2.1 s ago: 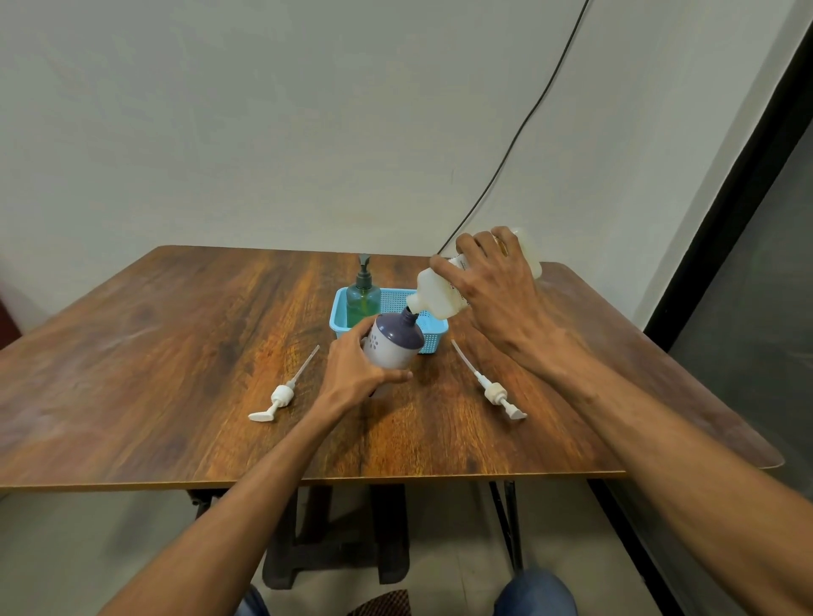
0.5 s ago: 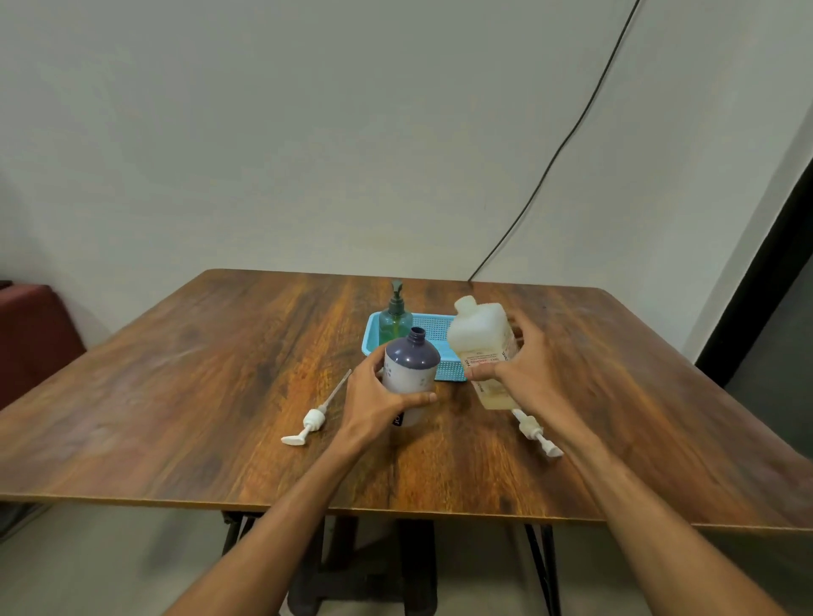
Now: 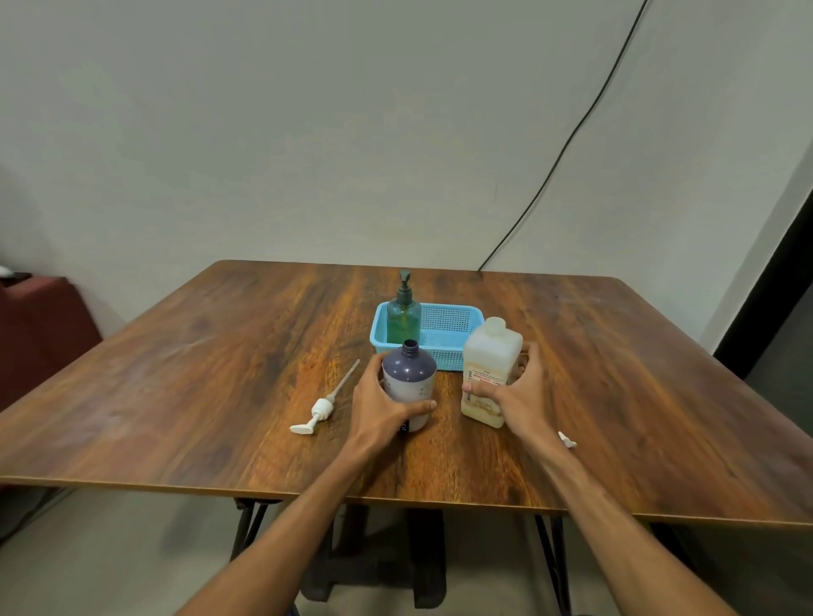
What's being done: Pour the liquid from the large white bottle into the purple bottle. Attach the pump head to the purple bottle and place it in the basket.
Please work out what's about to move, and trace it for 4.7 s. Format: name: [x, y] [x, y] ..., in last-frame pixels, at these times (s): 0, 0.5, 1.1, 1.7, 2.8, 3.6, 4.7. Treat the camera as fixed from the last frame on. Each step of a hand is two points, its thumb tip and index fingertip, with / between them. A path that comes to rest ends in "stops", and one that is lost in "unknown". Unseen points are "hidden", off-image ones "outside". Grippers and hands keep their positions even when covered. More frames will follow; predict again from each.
white pump head: [321, 409] [321, 409] [321, 409] [321, 409] [332, 336] [349, 292] [408, 338]
left hand: [437, 404]/[401, 355] [441, 412]/[393, 348] [409, 428]/[369, 370] [330, 420]/[305, 390] [339, 338]/[327, 324] [362, 296]/[348, 291] [417, 347]/[408, 347]
right hand: [460, 384]/[505, 347] [472, 390]/[517, 344] [436, 416]/[455, 395] [386, 419]/[435, 372] [383, 412]/[430, 364] stops

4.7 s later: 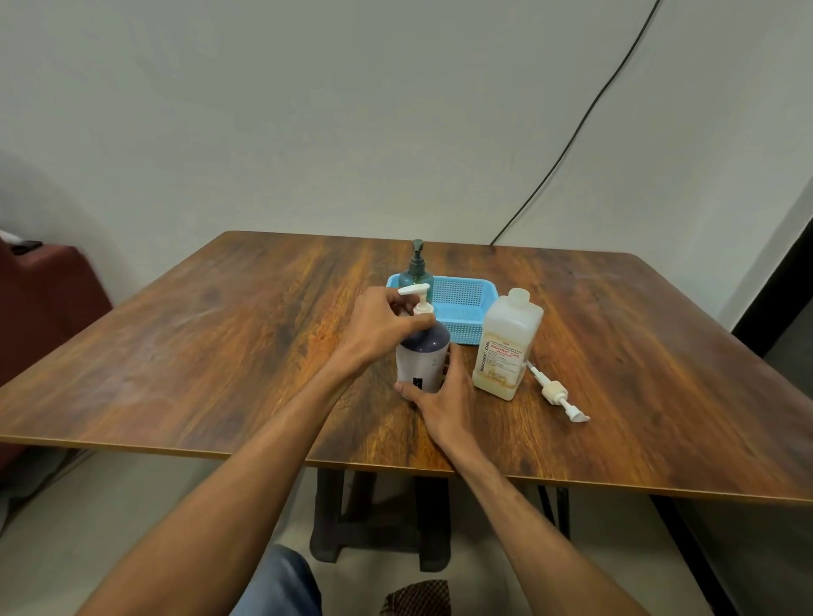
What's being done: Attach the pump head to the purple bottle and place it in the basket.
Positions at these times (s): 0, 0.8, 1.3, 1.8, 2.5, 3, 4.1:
left hand: [431, 318]/[422, 317] [430, 316]/[422, 302] [433, 316]/[412, 299] [436, 312]/[418, 300] [426, 319]/[418, 295] [424, 317]/[415, 288] [437, 317]/[423, 304]

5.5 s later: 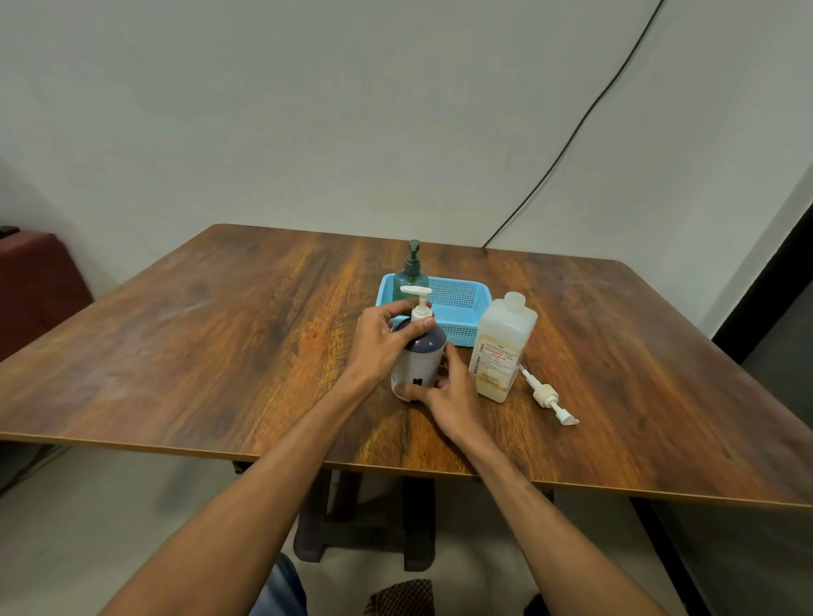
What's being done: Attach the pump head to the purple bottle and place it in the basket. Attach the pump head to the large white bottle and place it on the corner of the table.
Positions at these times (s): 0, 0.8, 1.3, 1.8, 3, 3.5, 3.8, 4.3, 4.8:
purple bottle: [419, 357] [411, 317] [449, 274] [463, 289] [461, 297] [460, 309] [459, 288] [447, 261] [447, 250]
white pump head: [422, 310] [416, 272] [455, 230] [468, 256] [465, 265] [464, 279] [463, 262] [451, 238] [451, 225]
blue plastic basket: [434, 309] [434, 309] [434, 309] [434, 309] [434, 309] [433, 315] [435, 290] [427, 265] [426, 264]
green pump bottle: [410, 278] [410, 278] [410, 278] [410, 278] [410, 278] [409, 294] [410, 276] [406, 252] [408, 243]
left hand: [433, 320]/[432, 303] [435, 325]/[407, 272] [471, 279]/[443, 235] [482, 300]/[456, 262] [390, 260]/[387, 252] [383, 304]/[384, 306] [382, 284]/[380, 291] [383, 258]/[385, 263] [386, 250]/[378, 244]
right hand: [394, 387]/[428, 337] [407, 386]/[432, 340] [404, 373]/[412, 345] [401, 375]/[407, 350] [494, 247]/[496, 238] [480, 320]/[480, 308] [481, 299]/[477, 286] [466, 272]/[466, 260] [472, 258]/[479, 254]

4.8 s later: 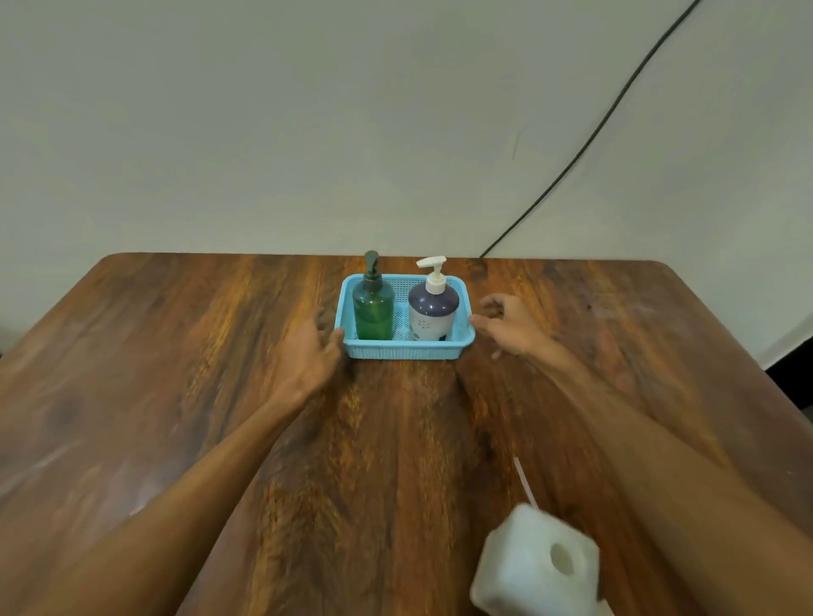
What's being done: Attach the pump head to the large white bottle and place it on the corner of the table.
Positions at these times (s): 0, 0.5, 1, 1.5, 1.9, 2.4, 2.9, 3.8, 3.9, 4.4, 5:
large white bottle: [535, 568] [535, 568] [526, 562] [444, 500] [367, 474] [370, 468] [402, 484] [422, 513] stops
white pump head with cream collar: [528, 493] [528, 493] [553, 471] [564, 420] [538, 333] [513, 309] [443, 332] [445, 359] [443, 359] [446, 365] [438, 354]
left hand: [340, 327]/[328, 309] [408, 477]/[406, 422] outside/[506, 509] [489, 585]/[431, 468] [402, 543]/[335, 439] [400, 542]/[340, 437] [441, 576]/[372, 448] [461, 605]/[401, 467] [458, 602]/[399, 468] [461, 608]/[404, 476] [465, 607]/[397, 476]
right hand: [470, 316]/[480, 301] [582, 442]/[573, 415] outside/[601, 588] [608, 604]/[628, 586] outside outside/[595, 608] [420, 520]/[443, 481] [423, 572]/[453, 491] [434, 562]/[448, 473] [433, 562]/[445, 503] [427, 554]/[454, 482]

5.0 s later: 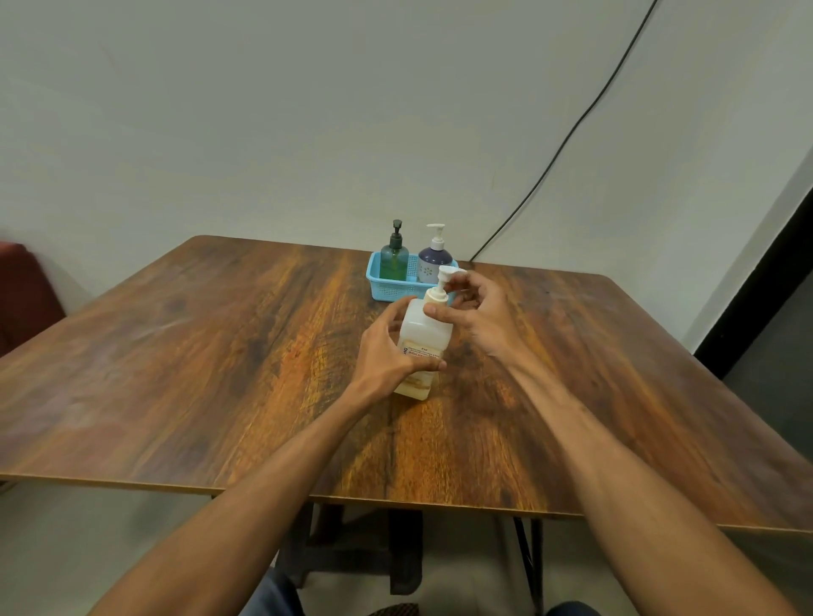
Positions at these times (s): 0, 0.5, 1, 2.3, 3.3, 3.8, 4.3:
large white bottle: [422, 347] [421, 339] [422, 338] [412, 353] [558, 215] [609, 243] [600, 264]
white pump head with cream collar: [436, 295] [435, 290] [437, 288] [419, 300] [562, 186] [610, 224] [603, 248]
left hand: [446, 361]/[411, 299] [446, 353]/[408, 291] [447, 352]/[410, 289] [435, 379]/[403, 304] [568, 230]/[543, 204] [608, 262]/[593, 237] [601, 281]/[589, 256]
right hand: [428, 309]/[443, 286] [426, 306]/[435, 274] [429, 307]/[437, 283] [428, 364]/[444, 315] [558, 232]/[562, 202] [609, 244]/[612, 220] [596, 275]/[601, 248]

